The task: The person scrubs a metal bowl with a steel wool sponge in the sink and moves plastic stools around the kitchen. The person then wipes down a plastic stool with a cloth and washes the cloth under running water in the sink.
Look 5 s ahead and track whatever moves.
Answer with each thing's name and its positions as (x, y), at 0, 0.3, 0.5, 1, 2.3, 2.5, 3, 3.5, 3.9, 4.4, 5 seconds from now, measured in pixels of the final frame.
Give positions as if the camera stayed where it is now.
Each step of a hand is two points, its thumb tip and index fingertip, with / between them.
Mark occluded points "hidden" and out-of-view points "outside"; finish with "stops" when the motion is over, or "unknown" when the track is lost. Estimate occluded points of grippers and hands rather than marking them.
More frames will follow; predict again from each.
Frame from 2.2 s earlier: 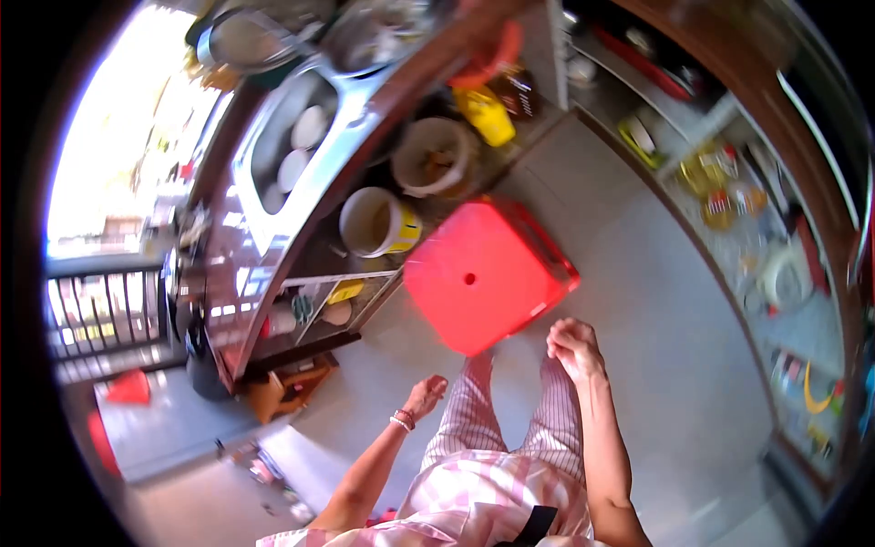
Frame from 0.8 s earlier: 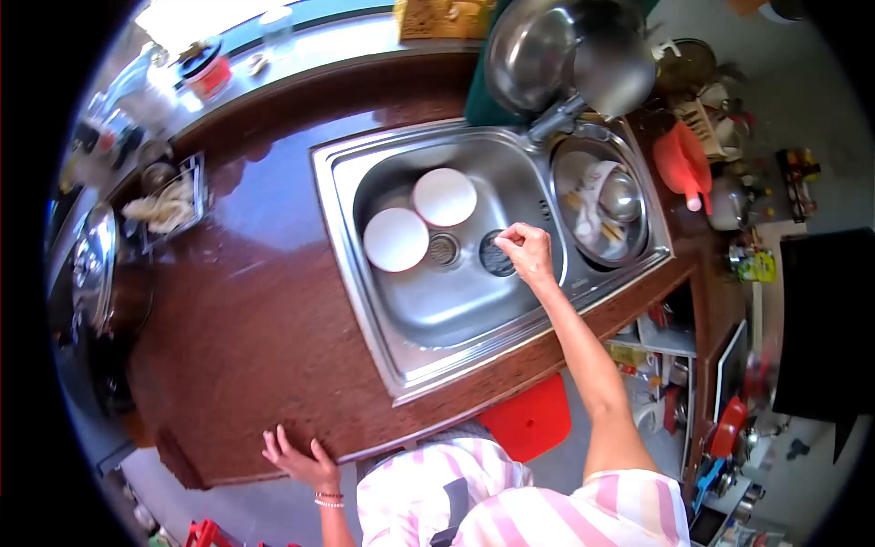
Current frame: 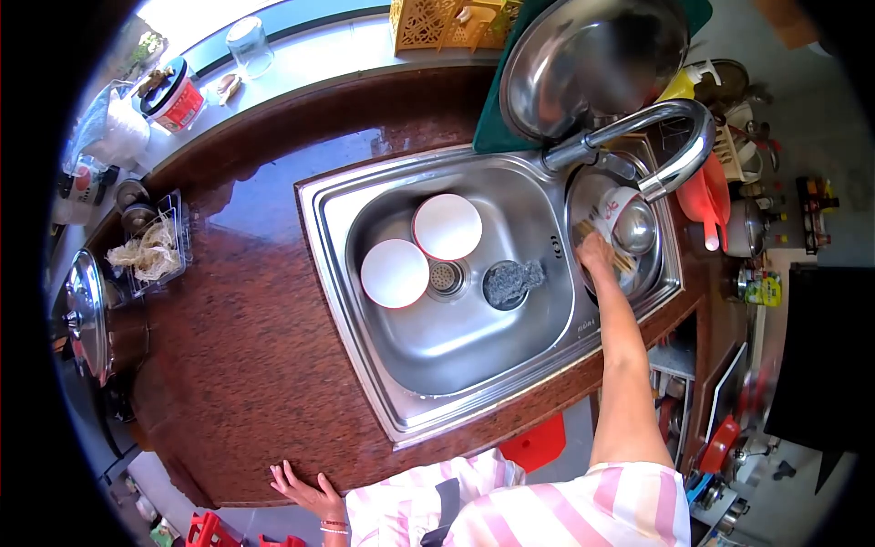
right hand: (579, 244)/(587, 241) (579, 241)/(587, 242) (578, 239)/(586, 239) (613, 235)/(619, 221) (419, 410)/(411, 382) (431, 493)/(431, 477) (503, 546)/(505, 538) (470, 496)/(475, 490) (499, 469)/(516, 461) (490, 471)/(505, 462) (505, 464)/(506, 463)

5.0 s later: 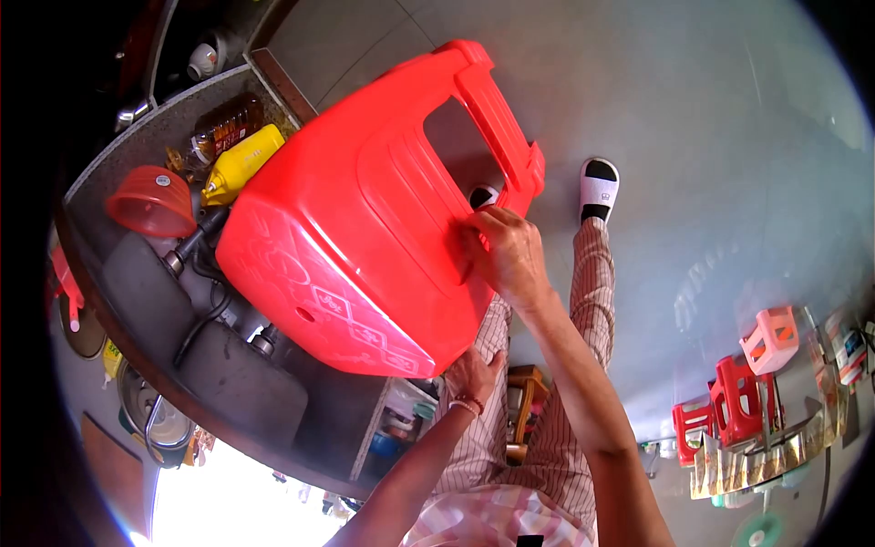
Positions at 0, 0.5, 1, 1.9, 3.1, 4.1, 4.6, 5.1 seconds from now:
right hand: (470, 231)/(471, 223) (483, 240)/(481, 230) (474, 225)/(467, 214) (428, 153)/(424, 147) (566, 257)/(557, 238) (554, 244)/(544, 216) (491, 252)/(494, 214) (476, 233)/(486, 201)

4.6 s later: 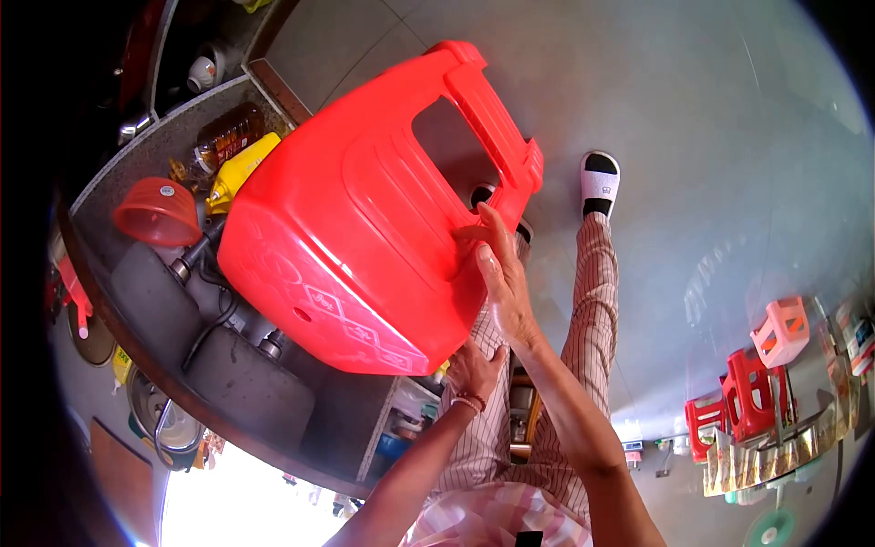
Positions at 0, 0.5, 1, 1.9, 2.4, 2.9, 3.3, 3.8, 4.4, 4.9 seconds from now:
left hand: (499, 350)/(464, 330) (487, 349)/(463, 325) (498, 350)/(461, 331) (497, 350)/(459, 330) (497, 349)/(461, 329) (498, 351)/(460, 326) (496, 347)/(457, 321) (498, 348)/(462, 326) (500, 349)/(465, 336) (475, 351)/(453, 339)
right hand: (480, 247)/(485, 210) (463, 229)/(476, 198) (467, 221)/(467, 212) (442, 197)/(444, 191) (423, 165)/(421, 158) (426, 176)/(432, 172) (490, 219)/(494, 212) (503, 259)/(504, 233) (498, 233)/(493, 212) (715, 342)/(637, 304)

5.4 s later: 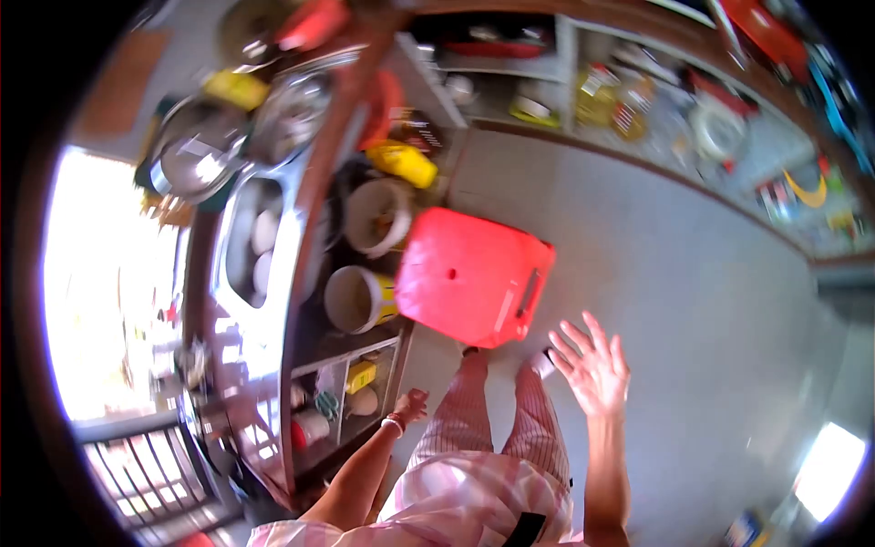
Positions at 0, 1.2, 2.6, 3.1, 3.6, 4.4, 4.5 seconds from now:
brown cloth: hidden (297, 486) (361, 391) (538, 407) (513, 358) (484, 324) (482, 325)
left hand: (426, 392)/(424, 396) (367, 477)/(376, 476) (265, 439)/(264, 426) (361, 317)/(349, 296) (493, 267)/(482, 237) (499, 271)/(489, 242) (500, 272)/(488, 241)
right hand: (620, 336)/(584, 315) (208, 343)/(207, 331) (306, 395)/(297, 397) (537, 416)/(534, 404) (550, 342)/(551, 337) (524, 327)/(526, 319) (524, 331)/(525, 321)

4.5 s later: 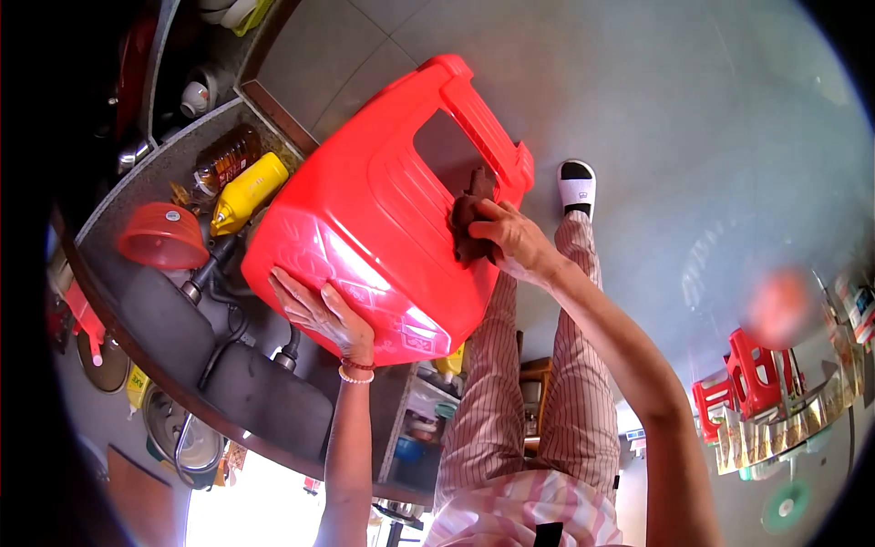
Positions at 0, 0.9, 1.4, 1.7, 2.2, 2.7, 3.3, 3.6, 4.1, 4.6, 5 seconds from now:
brown cloth: (473, 222) (413, 164) (418, 167) (451, 210) (422, 191) (487, 200) (505, 253) (513, 241) (478, 200) (436, 198) (322, 179)
right hand: (493, 246)/(476, 237) (431, 186)/(406, 155) (445, 204)/(416, 171) (480, 237)/(454, 213) (453, 229)/(433, 190) (508, 241)/(491, 216) (506, 290)/(493, 268) (499, 292)/(489, 276) (380, 356)/(350, 342) (359, 315)/(327, 304) (281, 274)/(250, 261)

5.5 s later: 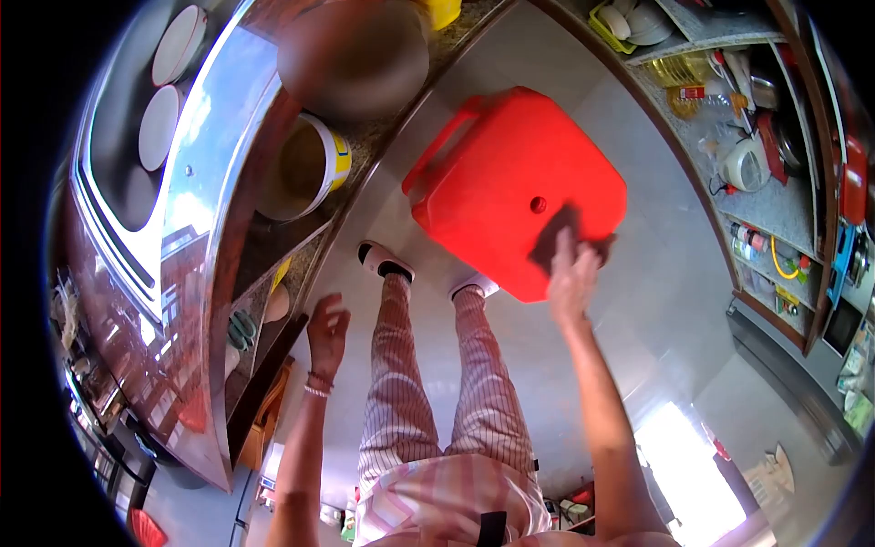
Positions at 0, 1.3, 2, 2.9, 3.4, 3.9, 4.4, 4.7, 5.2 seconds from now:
brown cloth: (567, 242) (480, 409) (186, 508) (137, 445) (96, 409) hidden hidden hidden hidden
left hand: (346, 315)/(337, 296) (362, 440)/(381, 400) (175, 523)/(166, 496) (135, 463)/(130, 445) (89, 423)/(86, 397) unknown
right hand: (562, 258)/(567, 232) (496, 407)/(438, 390) (186, 496)/(170, 477) (388, 373)/(388, 359) (400, 246)/(389, 229) unknown

